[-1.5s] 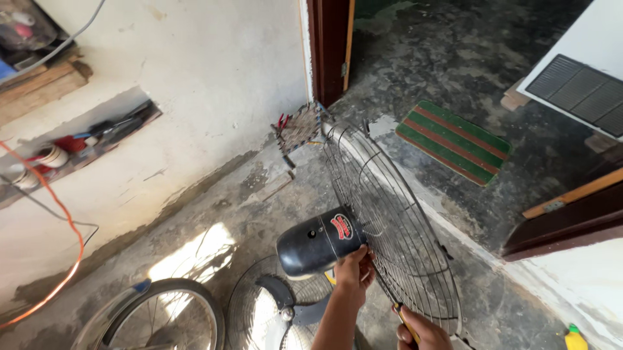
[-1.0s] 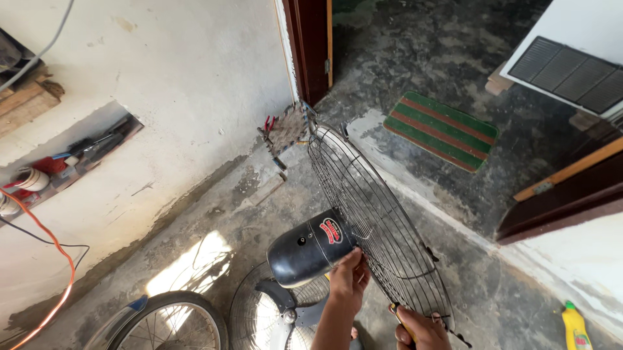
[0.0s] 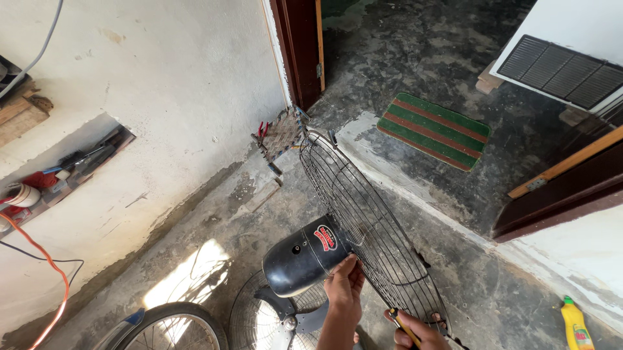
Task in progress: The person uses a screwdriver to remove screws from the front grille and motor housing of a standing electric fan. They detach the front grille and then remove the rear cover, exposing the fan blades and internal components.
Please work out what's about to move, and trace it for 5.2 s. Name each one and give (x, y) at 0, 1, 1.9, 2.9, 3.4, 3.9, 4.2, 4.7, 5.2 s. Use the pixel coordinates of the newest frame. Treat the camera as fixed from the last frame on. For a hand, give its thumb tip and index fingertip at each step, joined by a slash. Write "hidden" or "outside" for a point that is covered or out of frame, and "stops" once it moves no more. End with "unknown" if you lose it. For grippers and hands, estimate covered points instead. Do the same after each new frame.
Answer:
yellow and black screwdriver: (392, 313) (396, 325) (399, 327) (392, 322) (391, 324) (384, 319) (388, 319) (377, 295) (364, 292)
left hand: (353, 259)/(354, 258) (358, 267)/(337, 226) (354, 264)/(338, 225) (351, 259)/(335, 225) (351, 258)/(335, 225) (350, 257)/(334, 225) (354, 265)/(336, 226) (350, 257)/(345, 255) (343, 246)/(340, 244)
right hand: (408, 316)/(392, 317) (406, 320)/(391, 321) (403, 321)/(392, 321) (390, 318)/(387, 311) (387, 320)/(388, 308) (377, 330)/(382, 306) (378, 324)/(383, 306) (368, 315)/(374, 279) (454, 348)/(441, 209)

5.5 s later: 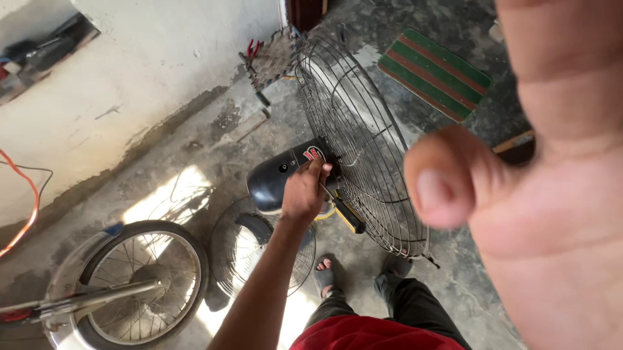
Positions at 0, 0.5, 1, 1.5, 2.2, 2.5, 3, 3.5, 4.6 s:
yellow and black screwdriver: (343, 209) (340, 206) (356, 226) (340, 204) (334, 214) (335, 221) (349, 218) (351, 217) (350, 228)
black fan motor head with rear wire grille: (331, 157) (334, 156) (342, 173) (327, 151) (317, 159) (316, 161) (323, 160) stops
left hand: (325, 168)/(322, 160) (329, 166)/(324, 166) (338, 182)/(332, 183) (325, 161)/(320, 162) (317, 172)/(312, 173) (331, 180)/(323, 171) (326, 186)/(299, 144) (326, 181)/(299, 145) (326, 183)/(304, 144)
right hand: (405, 190)/(434, 136) (415, 210)/(441, 180) (412, 204)/(432, 177) (398, 190)/(417, 162) (313, 234)/(331, 205) (328, 228)/(335, 216) (348, 231)/(358, 217) (351, 230)/(358, 219) (345, 242)/(355, 221)

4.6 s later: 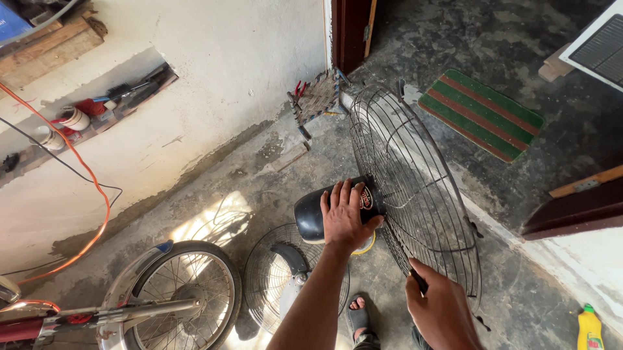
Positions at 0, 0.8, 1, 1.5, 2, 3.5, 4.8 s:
yellow and black screwdriver: (410, 267) (410, 270) (409, 270) (409, 269) (410, 266) (406, 238) (404, 246)
left hand: (381, 220)/(359, 183) (381, 221)/(359, 183) (382, 221)/(359, 183) (382, 222)/(360, 184) (383, 228)/(362, 185) (384, 230)/(363, 188) (384, 222)/(381, 223)
right hand: (406, 281)/(414, 260) (408, 281)/(414, 261) (408, 281)/(413, 260) (407, 284)/(413, 263) (407, 274)/(411, 260) (414, 281)/(415, 247) (412, 266)/(410, 250)

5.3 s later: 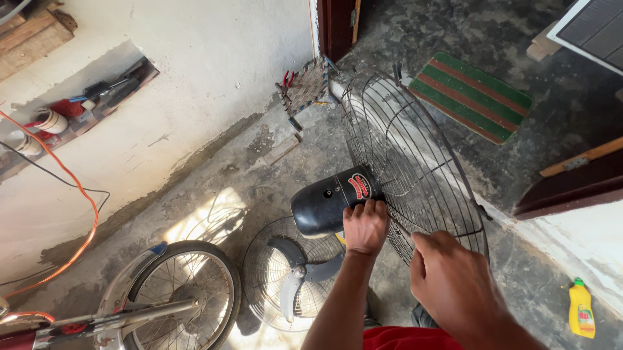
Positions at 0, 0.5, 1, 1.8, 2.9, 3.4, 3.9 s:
left hand: (380, 210)/(378, 215) (381, 212)/(355, 172) stops
right hand: (415, 253)/(415, 233) (419, 254)/(415, 237) (415, 257)/(415, 239) (415, 256)/(415, 241) (418, 267)/(412, 241) (416, 262)/(407, 228) (413, 259)/(415, 252)

